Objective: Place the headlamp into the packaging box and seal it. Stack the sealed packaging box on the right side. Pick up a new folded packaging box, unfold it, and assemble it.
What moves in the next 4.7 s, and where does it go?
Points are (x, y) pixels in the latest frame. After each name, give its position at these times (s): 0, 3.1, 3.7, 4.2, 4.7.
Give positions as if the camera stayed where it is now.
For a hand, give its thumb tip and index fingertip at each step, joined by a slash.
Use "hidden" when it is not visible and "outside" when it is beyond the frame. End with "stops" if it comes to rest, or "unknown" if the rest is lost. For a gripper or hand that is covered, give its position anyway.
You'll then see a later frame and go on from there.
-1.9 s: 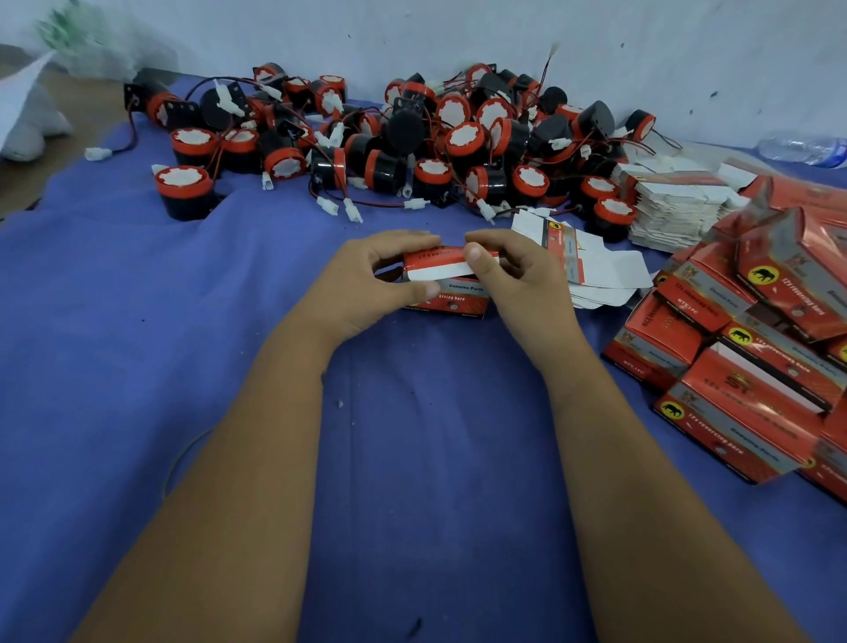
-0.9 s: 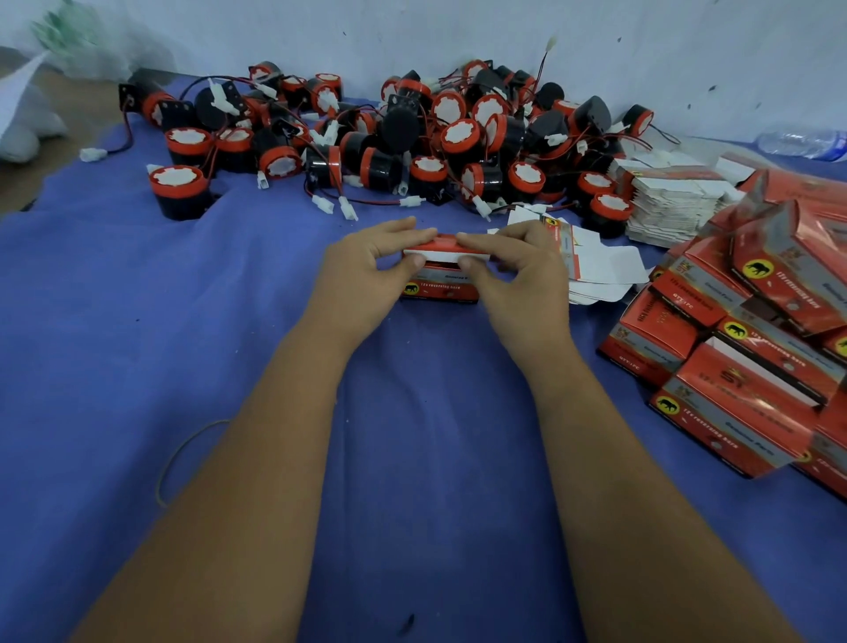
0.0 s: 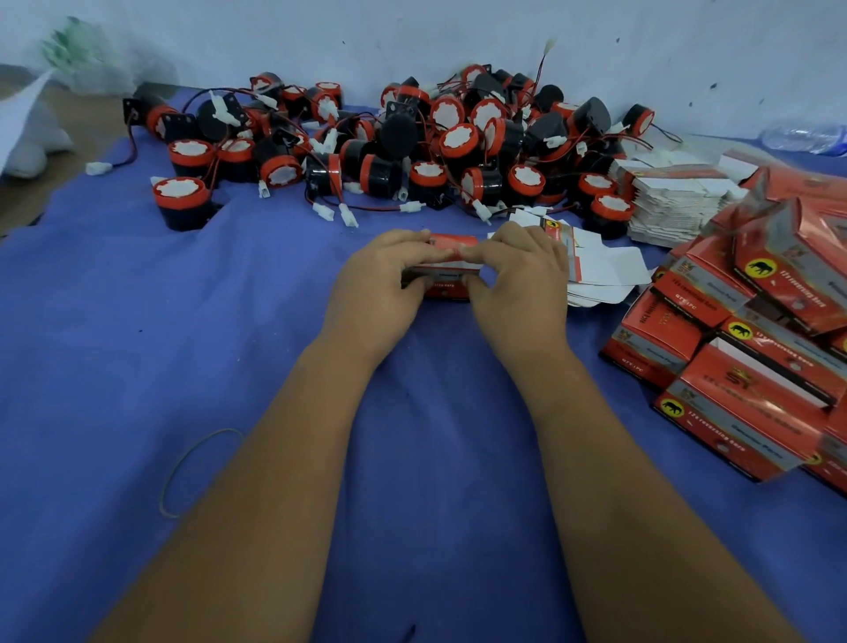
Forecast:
red packaging box: (445, 266) (782, 347) stops
red packaging box: (580, 257) (580, 257) (553, 238) (389, 187) (350, 194)
left hand: (415, 279)/(441, 243) (481, 286)/(508, 258) (391, 264)/(390, 287) (329, 182)/(356, 178) (318, 156)/(290, 172)
right hand: (475, 274)/(468, 256) (536, 273)/(539, 229) (518, 260)/(514, 250) (437, 247)/(421, 237) (413, 259)/(409, 227)

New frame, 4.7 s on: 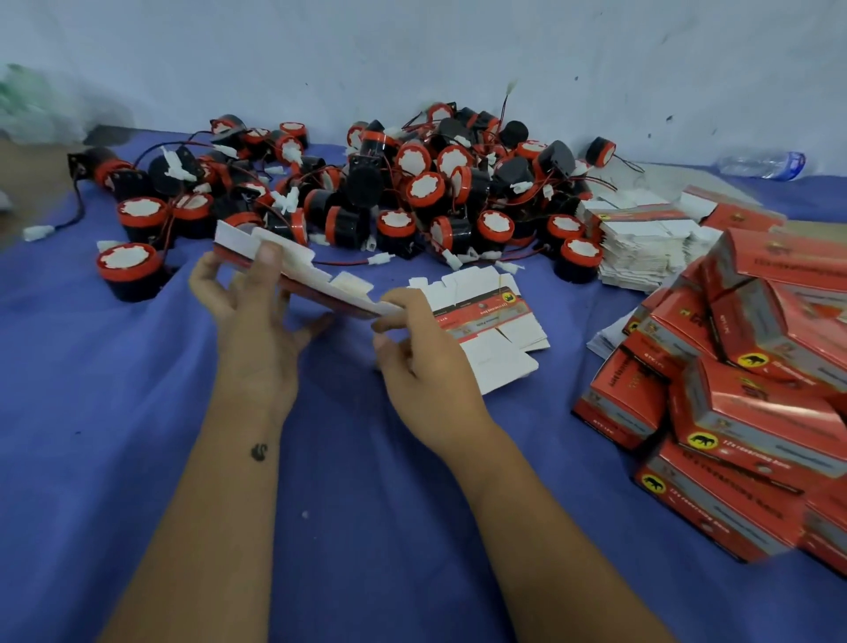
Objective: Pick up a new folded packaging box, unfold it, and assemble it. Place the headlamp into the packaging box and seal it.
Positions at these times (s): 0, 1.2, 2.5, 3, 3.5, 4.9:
red packaging box: (307, 277) (354, 305) (412, 317) (413, 316) (409, 318) (357, 301)
left hand: (270, 241)/(244, 245) (367, 294)/(310, 253) (398, 291)/(381, 277) (399, 288)/(401, 260) (389, 296)/(399, 265) (357, 291)/(342, 268)
right hand: (380, 334)/(373, 303) (414, 331)/(406, 327) (435, 296)/(444, 273) (437, 309)/(436, 267) (430, 312)/(421, 279) (384, 344)/(379, 338)

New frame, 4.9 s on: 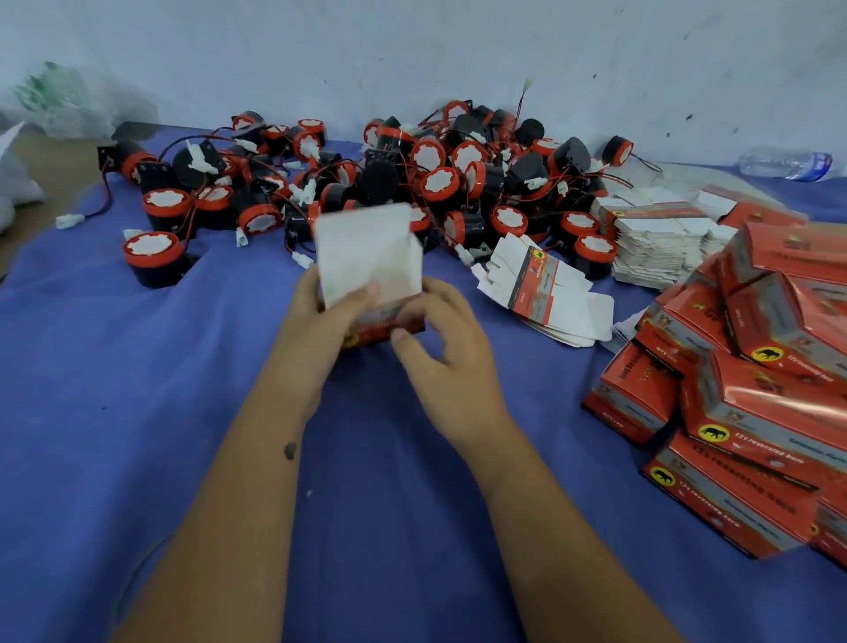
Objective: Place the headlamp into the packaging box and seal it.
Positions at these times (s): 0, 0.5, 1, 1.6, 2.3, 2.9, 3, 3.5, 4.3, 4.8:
red packaging box: (371, 289) (330, 283) (345, 289) (373, 298) (392, 296) (394, 292) (394, 291) (411, 311) (405, 306) (405, 305)
red and black round headlamp: (418, 223) (418, 223) (418, 220) (410, 266) (387, 282) (383, 292) (382, 294) (389, 306) stops
left hand: (370, 279)/(357, 258) (293, 270)/(301, 272) (315, 282)/(319, 280) (362, 272)/(340, 259) (356, 277)/(372, 270) (379, 284)/(383, 259) (380, 286)/(379, 261) (382, 296)/(393, 269) stops
right hand: (396, 332)/(391, 326) (394, 236)/(423, 197) (394, 221)/(430, 209) (397, 286)/(444, 244) (384, 302)/(398, 247) (399, 303)/(399, 310) (404, 305)/(406, 318) (470, 256)/(525, 227) (432, 293)/(425, 270) (425, 301)/(408, 296)

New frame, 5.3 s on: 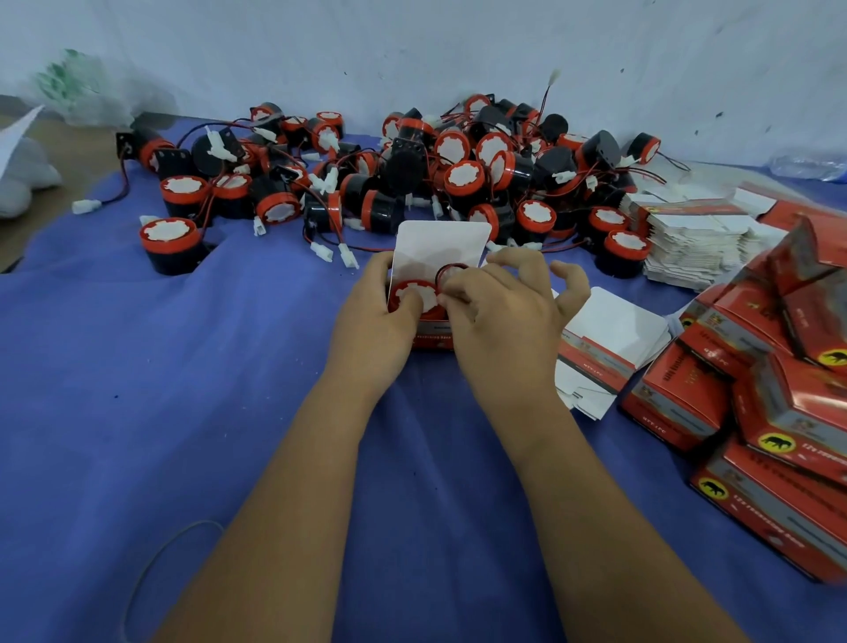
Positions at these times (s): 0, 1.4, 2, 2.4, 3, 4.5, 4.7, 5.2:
red packaging box: (433, 298) (436, 304) (435, 301) (436, 303) (430, 305) (428, 318) (427, 316) (436, 307)
left hand: (418, 285)/(421, 254) (447, 292)/(414, 262) (450, 295)/(415, 258) (437, 289)/(428, 252) (409, 278)/(429, 264) (415, 289)/(424, 269) (416, 300)/(431, 272) (414, 278)/(423, 260)
right hand: (459, 286)/(453, 296) (487, 280)/(471, 257) (487, 277)/(462, 250) (457, 281)/(440, 258) (445, 294)/(499, 221) (449, 291)/(439, 270) (441, 303)/(434, 275) (439, 313)/(445, 305)

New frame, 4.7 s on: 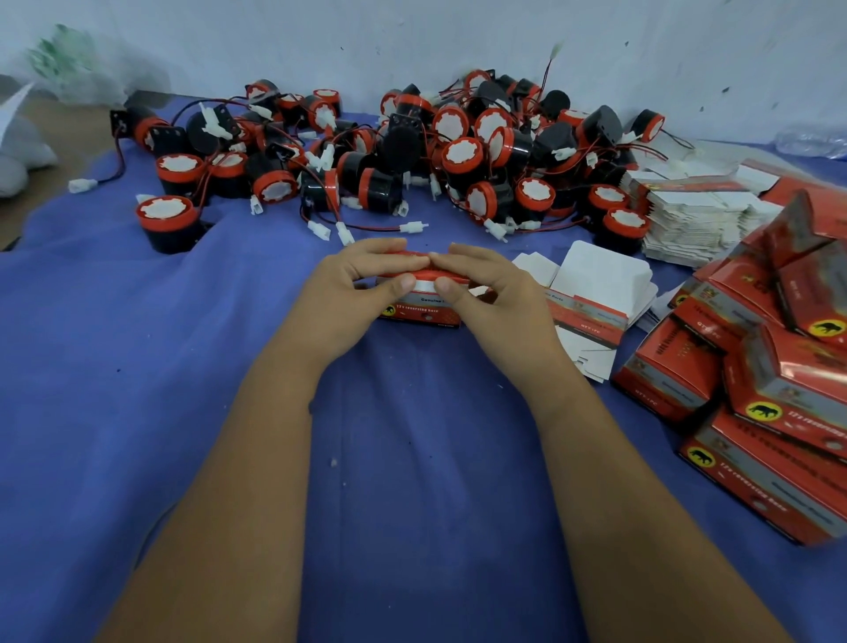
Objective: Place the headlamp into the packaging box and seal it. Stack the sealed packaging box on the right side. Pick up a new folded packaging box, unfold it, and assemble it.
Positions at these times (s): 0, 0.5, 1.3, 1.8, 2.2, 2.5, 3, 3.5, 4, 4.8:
red packaging box: (423, 292) (432, 284) (417, 283) (422, 273) (474, 256) (601, 283) (682, 304) (644, 305) stops
red packaging box: (585, 310) (585, 310) (585, 310) (585, 310) (585, 310) (585, 310) (531, 305) (466, 247) (388, 216) (478, 248)
small stack of flat folded boxes: (586, 362) (586, 362) (586, 362) (586, 362) (586, 362) (586, 362) (586, 362) (479, 311) (540, 276) (571, 289)
left hand: (412, 276)/(427, 247) (411, 255)/(420, 237) (381, 271)/(378, 227) (388, 265)/(390, 230) (418, 240)/(435, 204) (538, 292)/(588, 259) (520, 340)/(518, 306) (421, 235)/(436, 238) (303, 211)/(329, 237) (446, 258)/(464, 247)
right hand: (437, 279)/(431, 252) (435, 289)/(441, 281) (434, 292)/(440, 279) (424, 302)/(415, 263) (448, 286)/(500, 207) (565, 274)/(610, 233) (679, 319)/(721, 277) (489, 337)/(477, 313) (479, 309)/(487, 268) (465, 252)/(479, 231)

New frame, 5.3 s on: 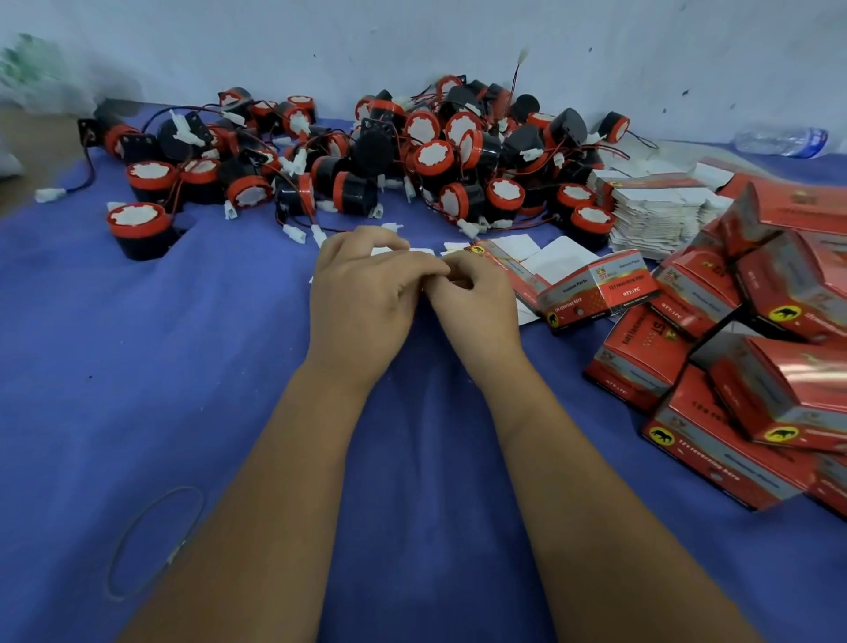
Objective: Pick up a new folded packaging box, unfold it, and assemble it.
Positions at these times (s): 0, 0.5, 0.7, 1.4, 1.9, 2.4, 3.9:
red packaging box: (413, 261) (412, 264) (380, 255) (451, 259) (404, 268) stops
left hand: (408, 270)/(431, 260) (411, 260)/(447, 248) (316, 226)/(328, 188) (449, 300)/(431, 215) (392, 215)/(384, 214) (366, 212)/(381, 186) (364, 232)/(390, 241)
right hand: (429, 275)/(418, 276) (425, 300)/(420, 306) (444, 286)/(438, 289) (481, 264)/(491, 267) (425, 234)/(416, 236) (431, 262)/(426, 226) (438, 249)/(438, 249)

